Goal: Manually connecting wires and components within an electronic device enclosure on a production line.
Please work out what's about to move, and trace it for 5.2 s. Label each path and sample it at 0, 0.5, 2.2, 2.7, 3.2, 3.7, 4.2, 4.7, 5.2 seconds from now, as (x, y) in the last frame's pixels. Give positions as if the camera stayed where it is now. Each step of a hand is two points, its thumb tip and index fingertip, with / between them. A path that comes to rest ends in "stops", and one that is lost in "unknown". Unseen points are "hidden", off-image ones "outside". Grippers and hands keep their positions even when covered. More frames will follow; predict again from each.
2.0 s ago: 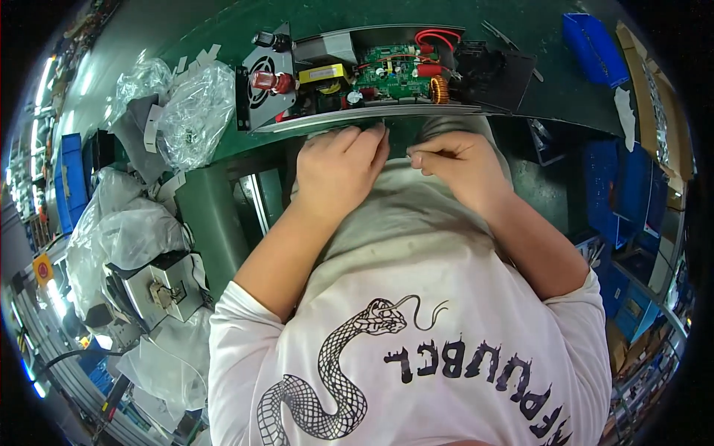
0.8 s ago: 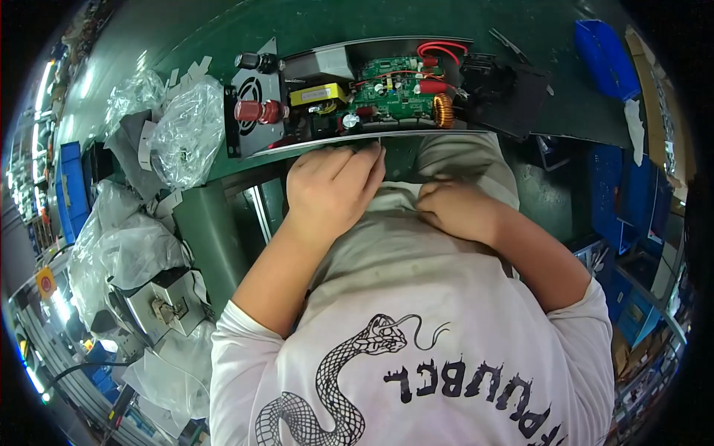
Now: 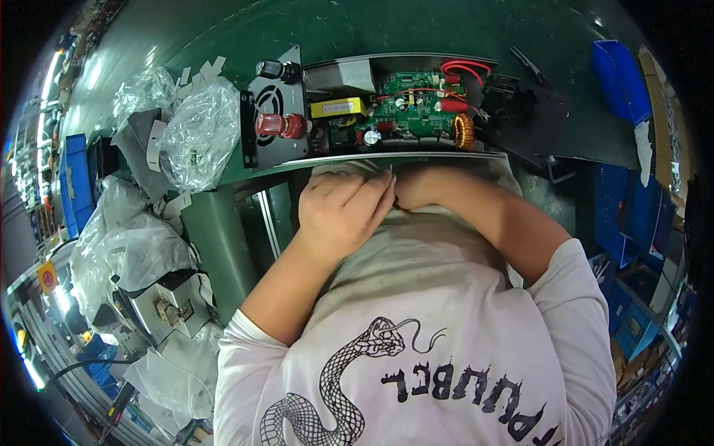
small screw: (392, 168) (385, 169) (375, 192) (378, 191) (394, 159) (398, 145) (401, 148) hidden hidden
left hand: (389, 183)/(386, 175) (379, 183)/(377, 174) (369, 206)/(367, 201) (374, 205)/(371, 201) (392, 177)/(385, 175) (396, 161)/(392, 158) (398, 164)/(394, 159) (397, 163)/(395, 155) (390, 162)/(389, 159)

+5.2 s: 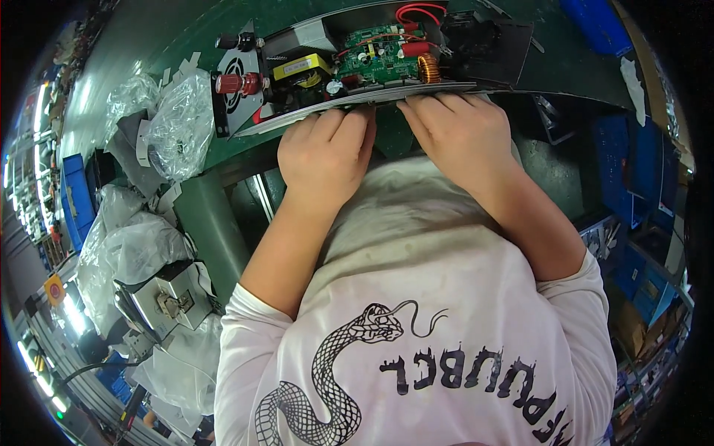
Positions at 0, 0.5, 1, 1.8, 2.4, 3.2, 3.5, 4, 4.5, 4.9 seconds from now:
open inverter enclosure with circuit board: (341, 65) (342, 64) (348, 74) (348, 78) (347, 78) (347, 79) (350, 77) (342, 73) (344, 68) (348, 71)
left hand: (366, 121)/(363, 117) (362, 109)/(357, 84) (359, 130)/(367, 105) (360, 146)/(369, 125) (360, 146)/(366, 127) (357, 147)/(365, 123) (358, 141)/(365, 114) (364, 137)/(358, 106) (395, 91)/(386, 92) (375, 92)/(371, 94)
right hand: (408, 111)/(419, 111) (416, 131)/(421, 120) (436, 114)/(443, 88) (410, 100)/(461, 89) (422, 101)/(462, 95) (426, 103)/(459, 94) (435, 117)/(462, 96) (491, 55)/(514, 39) (504, 28)/(512, 20) (504, 29)/(512, 22)

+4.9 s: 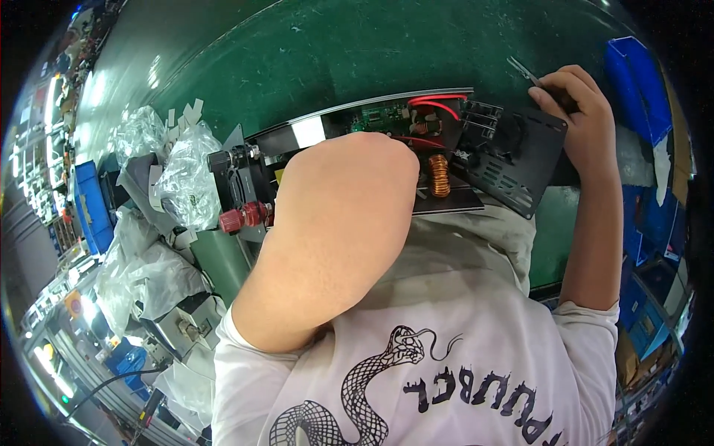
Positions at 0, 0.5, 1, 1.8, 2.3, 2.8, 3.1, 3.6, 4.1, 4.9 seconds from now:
needle-nose pliers: (542, 87) (627, 174) (451, 165) hidden hidden hidden hidden hidden hidden hidden
left hand: (381, 188)/(378, 186) (388, 185)/(385, 187) (387, 184)/(388, 182) (388, 180)/(393, 177) stops
right hand: (535, 92)/(545, 84) (624, 157)/(627, 135) (486, 219)/(475, 209) (485, 219)/(486, 213) (485, 207)/(478, 198) (474, 219)/(465, 204) (481, 212)/(476, 202) (485, 204)/(475, 195) (472, 198)/(464, 183) (476, 204)/(461, 185)

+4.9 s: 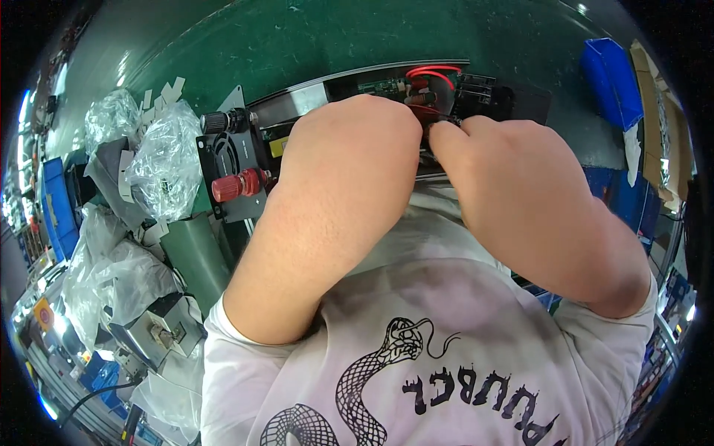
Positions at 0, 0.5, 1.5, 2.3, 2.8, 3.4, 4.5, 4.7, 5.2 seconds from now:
needle-nose pliers: hidden (458, 142) (440, 145) (441, 134) (444, 139) (447, 144) hidden hidden hidden
left hand: (384, 153)/(383, 152) (385, 153)/(385, 152) (433, 192)/(442, 205) (434, 193)/(453, 204) (442, 270)/(446, 248) (395, 165)/(403, 142) (397, 171)/(404, 145) (399, 178)/(402, 155) (403, 176)/(398, 173)
right hand: (474, 176)/(459, 158) (479, 151)/(486, 146) (474, 160)/(472, 155) (472, 155)/(462, 140) (476, 157)/(464, 143) (477, 169)/(476, 160) (471, 164)/(475, 155) (475, 165)/(475, 153) (476, 167)/(483, 158)

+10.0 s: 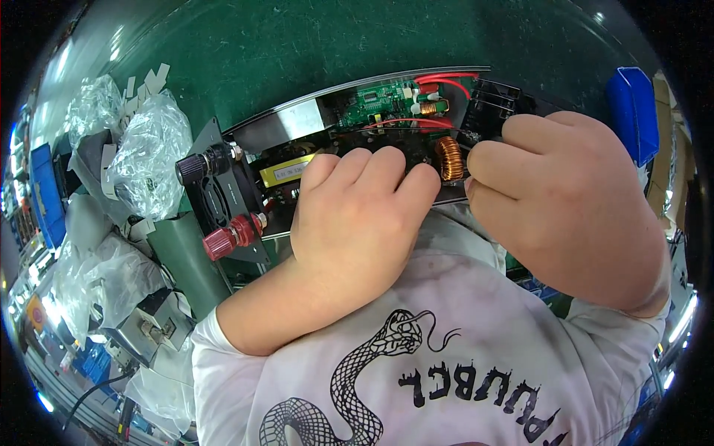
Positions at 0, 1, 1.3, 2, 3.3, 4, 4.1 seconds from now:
needle-nose pliers: hidden (457, 176) (461, 180) (628, 123) (569, 145) stops
left hand: (408, 203)/(409, 196) (407, 203)/(408, 199) (406, 208)/(410, 198) (411, 207)/(424, 189) (387, 208)/(396, 185) (391, 209)/(396, 192) (391, 207)/(394, 193)
right hand: (501, 207)/(504, 198) (498, 203)/(495, 187) (496, 212)/(490, 195) (634, 145)/(638, 127) (565, 146)/(568, 133) stops

